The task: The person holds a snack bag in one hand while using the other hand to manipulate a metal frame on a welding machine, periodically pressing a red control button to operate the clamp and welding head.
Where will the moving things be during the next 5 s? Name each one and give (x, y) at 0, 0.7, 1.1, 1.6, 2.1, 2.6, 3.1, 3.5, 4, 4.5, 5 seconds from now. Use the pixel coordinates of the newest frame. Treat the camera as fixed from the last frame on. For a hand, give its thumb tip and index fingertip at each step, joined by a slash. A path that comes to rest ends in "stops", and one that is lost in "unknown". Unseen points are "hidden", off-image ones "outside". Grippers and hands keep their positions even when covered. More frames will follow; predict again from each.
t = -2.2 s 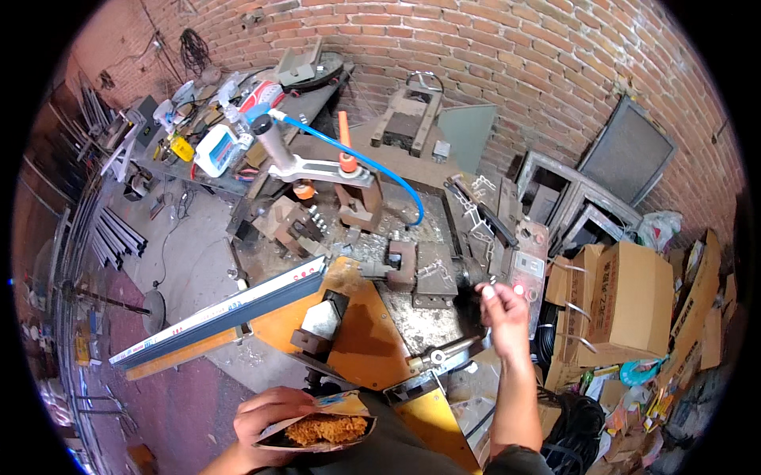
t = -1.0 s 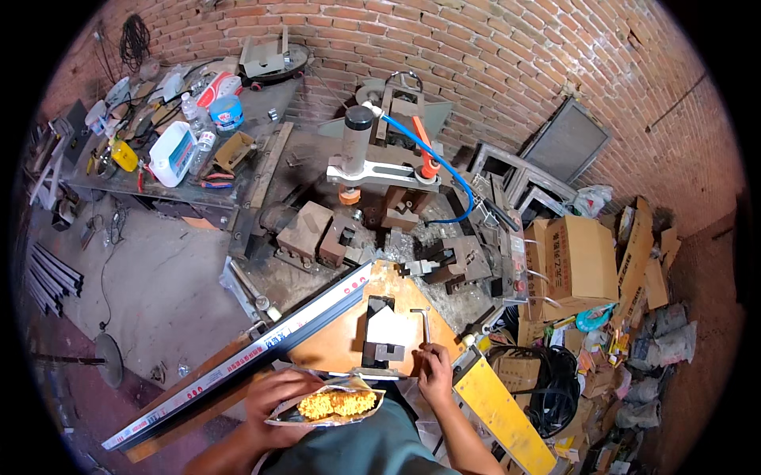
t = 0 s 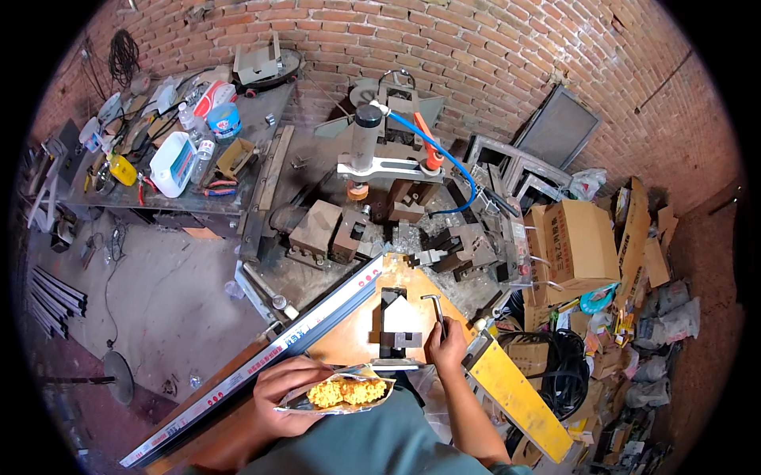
yellow snack bag of dry noodles: (340, 391) (353, 387) (343, 388) (337, 384) (334, 377) (348, 378) (332, 381) (329, 400) outside (421, 470) (435, 439)
metal hex key: (439, 315) (439, 313) (460, 305) (457, 283) (432, 307) stops
left hand: (340, 405)/(326, 371) (349, 403)/(340, 367) (344, 403)/(330, 367) (336, 401)/(322, 365) (332, 397)/(318, 359) (337, 397)/(329, 358) (324, 400)/(312, 364) (322, 415)/(304, 379) outside outside outside
right hand: (439, 324)/(443, 320) (439, 324)/(443, 321) (458, 316)/(460, 314) (456, 304)/(460, 295) (440, 322)/(441, 314) (436, 328)/(440, 321) stops

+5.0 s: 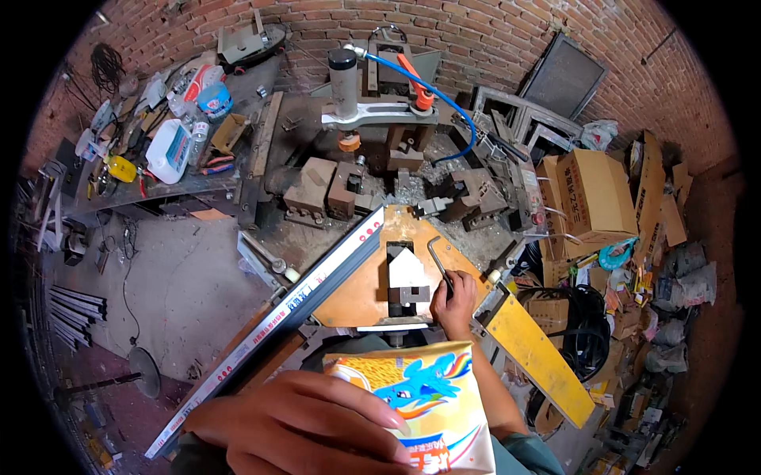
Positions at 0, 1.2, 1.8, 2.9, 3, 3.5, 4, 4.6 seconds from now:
yellow snack bag of dry noodles: (422, 410) (441, 412) (436, 404) (447, 401) (447, 398) (457, 398) (456, 404) (454, 411)
metal hex key: (439, 262) (438, 262) (438, 263) (436, 262) (438, 263) (437, 262) (437, 262) (429, 248)
left hand: outside outside outside (384, 468)/(410, 457) (391, 470)/(416, 460) (406, 464)/(430, 451) (407, 464)/(429, 445) (398, 466)/(414, 440)
right hand: (444, 284)/(449, 273) (444, 283)/(448, 272) (444, 284)/(449, 272) (443, 285)/(448, 273) (443, 285)/(448, 273) (443, 285)/(448, 273) (442, 284)/(448, 272) (430, 266)/(428, 259)

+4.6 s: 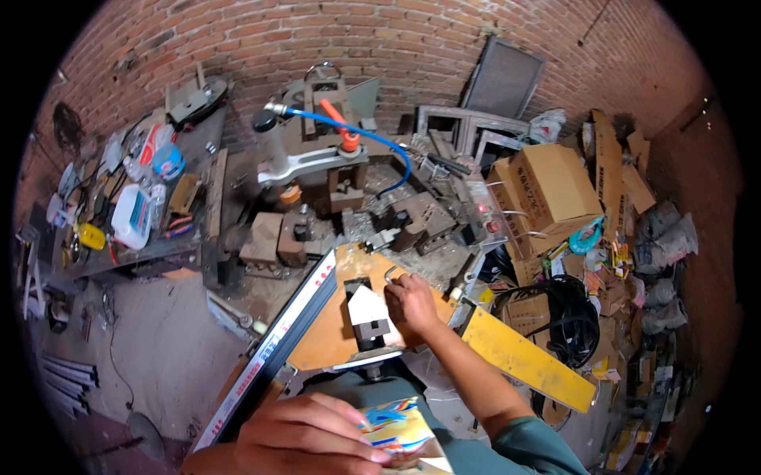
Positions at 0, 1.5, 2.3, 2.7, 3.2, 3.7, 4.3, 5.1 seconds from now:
yellow snack bag of dry noodles: (401, 436) (318, 432) (320, 428) (314, 428) (312, 429) (313, 426) (378, 414) (442, 402)
metal hex key: (390, 279) (390, 279) (390, 281) (393, 281) (393, 283) (402, 285) (403, 289) (399, 292)
left hand: outside/(366, 463) (315, 445)/(302, 410) (311, 445)/(304, 406) (313, 443)/(298, 408) (315, 440)/(298, 408) (314, 434)/(295, 405) (371, 417)/(356, 394) (435, 403)/(420, 388)
right hand: (394, 296)/(391, 289) (387, 294)/(391, 292) (395, 302)/(396, 297) (398, 305)/(397, 296) (403, 310)/(400, 299) (416, 307)/(418, 301) (412, 310)/(416, 299) (407, 317)/(409, 301)

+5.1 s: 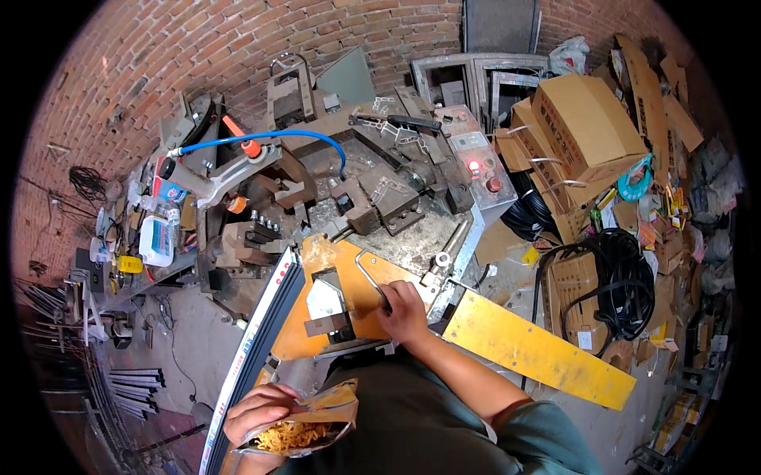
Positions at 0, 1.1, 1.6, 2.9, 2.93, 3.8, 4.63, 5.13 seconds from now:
yellow snack bag of dry noodles: (303, 425) (298, 423) (307, 420) (323, 428) (324, 429) (327, 443) (319, 435) (303, 424)
metal hex key: (371, 279) (368, 281) (362, 291) (366, 295) (366, 295) (368, 293) (375, 289) (365, 279)
left hand: (286, 425)/(283, 406) (281, 422)/(281, 401) (289, 415)/(288, 398) (319, 429)/(307, 407) (321, 432)/(309, 408) (322, 447)/(317, 422) (308, 447)/(309, 417) (293, 438)/(293, 405)
right hand: (384, 305)/(382, 288) (386, 304)/(383, 289) (387, 306)/(381, 293) (388, 305)/(384, 294) (389, 305)/(385, 294) (389, 305)/(387, 295) (394, 301)/(390, 294) (382, 299)/(375, 303)

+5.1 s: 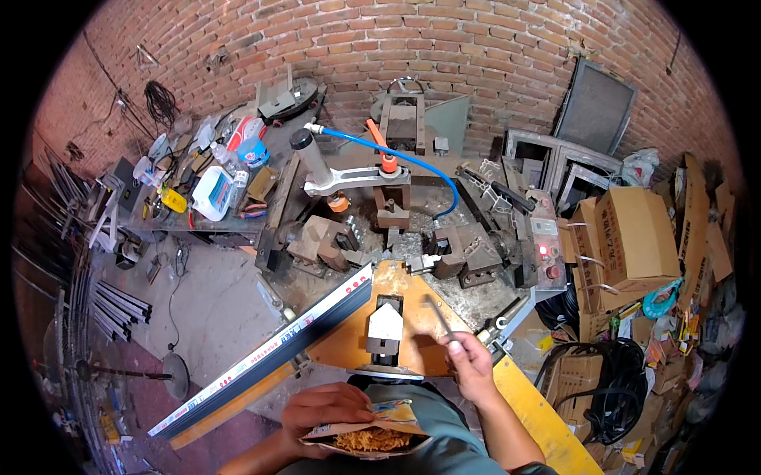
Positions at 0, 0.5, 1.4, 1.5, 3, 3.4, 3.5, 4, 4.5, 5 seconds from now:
metal hex key: (440, 318) (434, 313) (423, 326) (427, 330) (423, 330) (422, 328) (423, 326) (425, 329) stops
right hand: (450, 340)/(438, 341) (446, 338)/(426, 344) (430, 343)/(427, 344) (428, 346)/(428, 345) (434, 354)/(435, 343) (431, 351)/(432, 341) (431, 350)/(432, 340) (433, 349)/(435, 339) (439, 349)/(440, 340) (441, 350)/(442, 341)

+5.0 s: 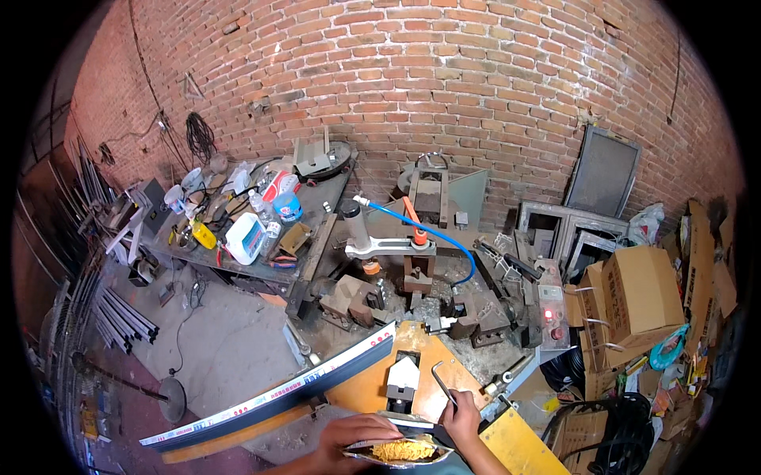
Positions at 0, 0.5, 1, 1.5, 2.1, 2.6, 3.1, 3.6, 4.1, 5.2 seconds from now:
yellow snack bag of dry noodles: (401, 446) (401, 445) (401, 449) (400, 457) (381, 417) (394, 430) (399, 437) (413, 452) (423, 453) (439, 468)
left hand: (383, 460)/(393, 431) (380, 462)/(392, 431) (380, 465)/(394, 434) (378, 472)/(395, 439) (373, 433)/(367, 400) (385, 444)/(386, 412) (393, 452)/(393, 421) (401, 465)/(410, 434) (408, 465)/(419, 437) outside

